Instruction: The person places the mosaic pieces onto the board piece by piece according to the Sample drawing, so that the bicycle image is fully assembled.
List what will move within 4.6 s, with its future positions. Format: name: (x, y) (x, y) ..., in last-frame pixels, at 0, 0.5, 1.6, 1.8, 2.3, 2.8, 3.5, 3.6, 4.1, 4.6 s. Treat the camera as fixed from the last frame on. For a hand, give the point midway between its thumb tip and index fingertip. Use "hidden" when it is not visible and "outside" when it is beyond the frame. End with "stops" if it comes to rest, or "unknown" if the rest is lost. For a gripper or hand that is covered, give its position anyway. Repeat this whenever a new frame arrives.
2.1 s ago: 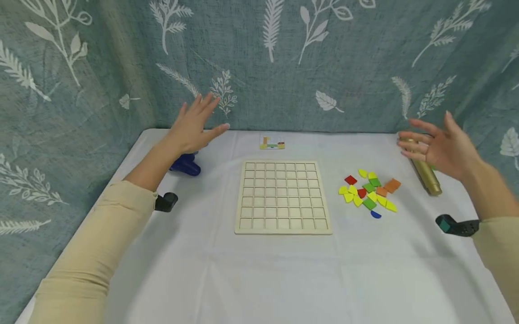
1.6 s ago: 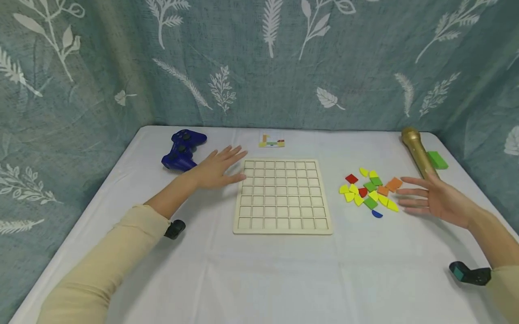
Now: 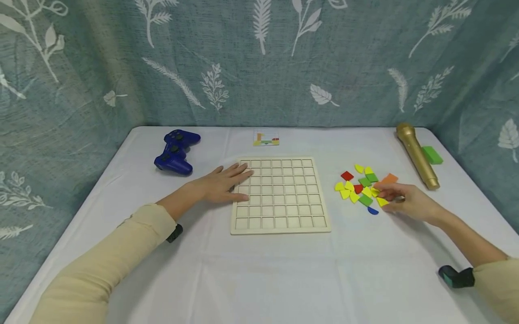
yellow mosaic piece: (383, 202) (381, 202) (365, 183) (349, 179) (313, 173) (283, 177) (268, 180) stops
right hand: (364, 197) (362, 197) (348, 183) (334, 180) (302, 172) (272, 175) (257, 177) (258, 177) (256, 173) (256, 171)

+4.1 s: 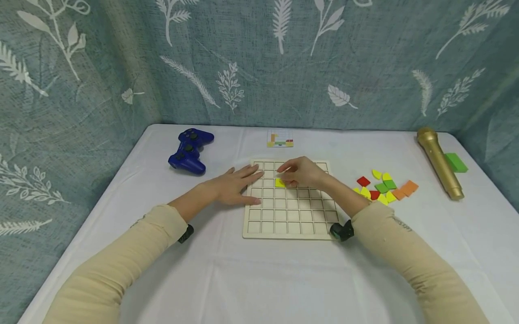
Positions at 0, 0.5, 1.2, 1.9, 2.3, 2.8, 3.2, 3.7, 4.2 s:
orange square tile: (412, 185) (412, 185) (412, 185) (412, 185) (412, 185) (412, 185) (417, 188) (423, 193) (423, 196)
right hand: (270, 175) (269, 172) (309, 162) (359, 164) (388, 165) (394, 160) (394, 167) (403, 185) (402, 190)

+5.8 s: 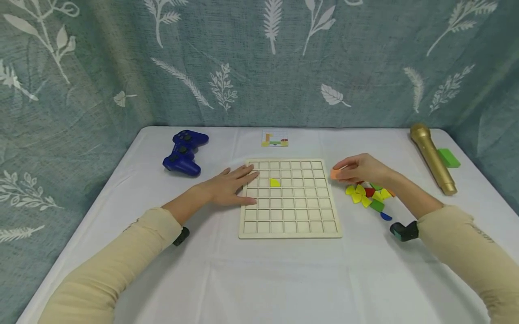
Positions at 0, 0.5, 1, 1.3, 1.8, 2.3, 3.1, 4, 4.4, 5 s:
orange square tile: (335, 174) (298, 179) (274, 180) (270, 182) (266, 183) stops
right hand: (324, 172) (288, 175) (263, 176) (259, 178) (257, 177) (257, 172) (315, 158) (377, 158) (382, 169) (389, 185)

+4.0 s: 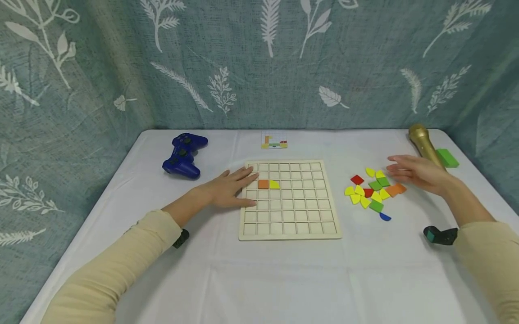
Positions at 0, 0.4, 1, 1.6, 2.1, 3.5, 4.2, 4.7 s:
orange square tile: (399, 188) (399, 188) (405, 193) (411, 183) (378, 174) (283, 193) (266, 192) (262, 194)
right hand: (376, 159) (381, 169) (388, 185) (387, 180) (362, 172) (275, 189) (257, 189) (254, 189)

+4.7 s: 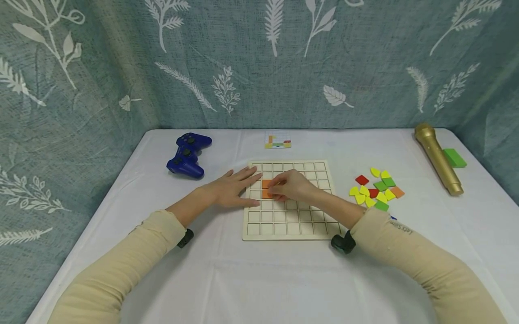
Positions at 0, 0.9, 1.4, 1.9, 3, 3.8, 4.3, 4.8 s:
orange square tile: (397, 192) (397, 192) (397, 192) (397, 192) (403, 196) (409, 193) (402, 184) (368, 188)
right hand: (258, 188) (304, 175) (348, 168) (372, 168) (384, 188) (386, 190) (382, 181) (354, 185)

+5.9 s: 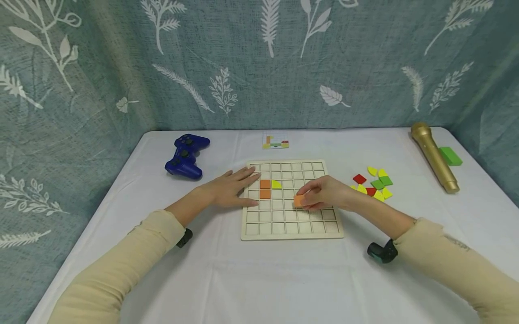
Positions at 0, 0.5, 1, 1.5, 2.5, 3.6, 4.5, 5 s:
orange square tile: (299, 201) (276, 203) (267, 204) stops
right hand: (289, 197) (266, 199) (258, 201) (256, 198) (311, 176) (369, 170) (368, 176) (371, 182)

